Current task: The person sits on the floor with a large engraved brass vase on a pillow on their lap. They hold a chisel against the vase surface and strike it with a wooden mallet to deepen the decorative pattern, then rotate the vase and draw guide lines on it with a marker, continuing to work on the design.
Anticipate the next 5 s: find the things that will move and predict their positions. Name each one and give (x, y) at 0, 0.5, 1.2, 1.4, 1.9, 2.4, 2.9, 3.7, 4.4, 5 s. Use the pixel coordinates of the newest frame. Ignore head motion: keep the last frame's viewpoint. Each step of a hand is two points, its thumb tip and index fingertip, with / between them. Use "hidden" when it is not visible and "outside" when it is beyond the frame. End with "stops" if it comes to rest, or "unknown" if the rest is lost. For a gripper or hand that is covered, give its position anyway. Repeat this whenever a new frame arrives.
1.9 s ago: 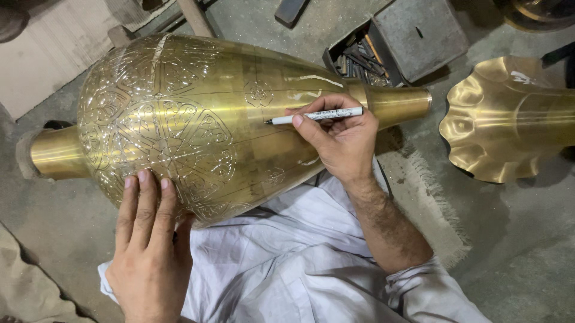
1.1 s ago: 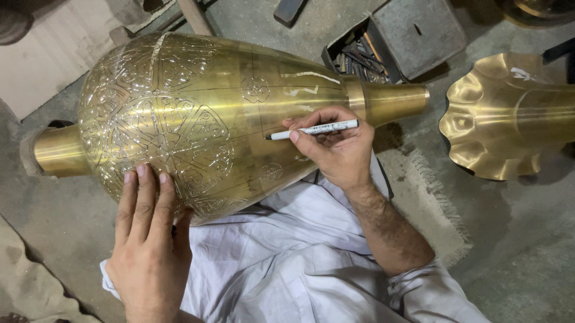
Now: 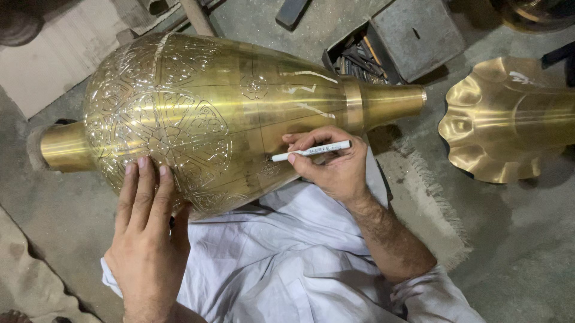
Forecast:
large engraved brass vase: (223, 123) (227, 129) (227, 136) (226, 133) (222, 130) (220, 132) (219, 133) (217, 131) stops
white marker pen: (310, 152) (445, 79) (428, 79) (421, 70) (428, 81) (315, 100) (311, 102) (309, 114) (313, 130) (310, 142)
left hand: (187, 203)/(166, 165) (68, 176)/(101, 149) (67, 174)/(100, 149) (74, 168)/(100, 154) (183, 215)/(128, 164) (192, 212)/(141, 162) (191, 214)/(137, 163) (188, 212)/(133, 159) stops
right hand: (294, 157)/(300, 149) (431, 71)/(447, 67) (419, 66)/(425, 69) (410, 60)/(419, 58) (412, 83)/(431, 78) (302, 101)/(310, 94) (297, 102)/(305, 95) (294, 117)/(301, 108) (298, 133)/(305, 127) (296, 145)/(305, 139)

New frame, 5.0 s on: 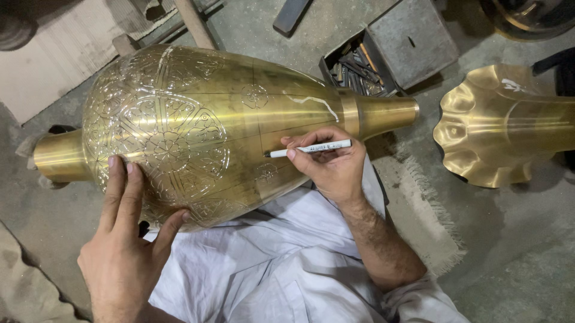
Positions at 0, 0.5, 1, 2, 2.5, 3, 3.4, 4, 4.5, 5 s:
large engraved brass vase: (216, 134) (217, 133) (221, 133) (231, 139) (228, 134) (224, 134) stops
white marker pen: (308, 149) (308, 157) (446, 88) (454, 88) (333, 148) (314, 131) (310, 127) (311, 134) (312, 126) (308, 126)
left hand: (186, 216)/(130, 163) (188, 213)/(131, 160) (66, 196)/(100, 170) (73, 206)/(74, 204) (216, 219)/(222, 172) (209, 231)/(217, 176) (205, 226)/(215, 174) stops
right hand: (294, 152)/(303, 146) (294, 158)/(302, 152) (438, 78)/(450, 75) (445, 73)/(456, 73) (323, 156)/(328, 143) (303, 135)/(311, 123) (299, 133)/(306, 121) (300, 140)/(305, 128) (302, 130)/(308, 120) (295, 132)/(303, 120)

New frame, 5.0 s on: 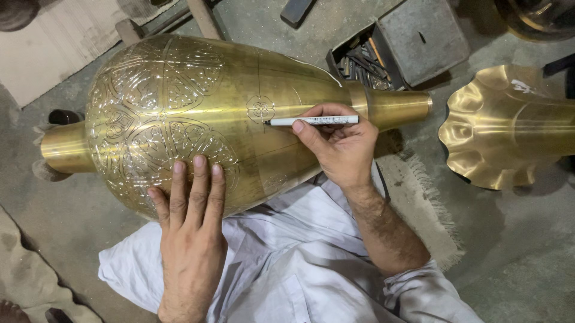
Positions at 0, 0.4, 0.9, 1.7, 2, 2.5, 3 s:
white marker pen: (313, 120) (314, 127) (314, 130) (314, 145) (314, 150) stops
right hand: (300, 126)/(308, 114) (301, 132)/(308, 122) (300, 134)/(306, 126) (301, 149)/(306, 140) (300, 154)/(305, 145) (301, 161)/(306, 154) (302, 157)/(307, 149)

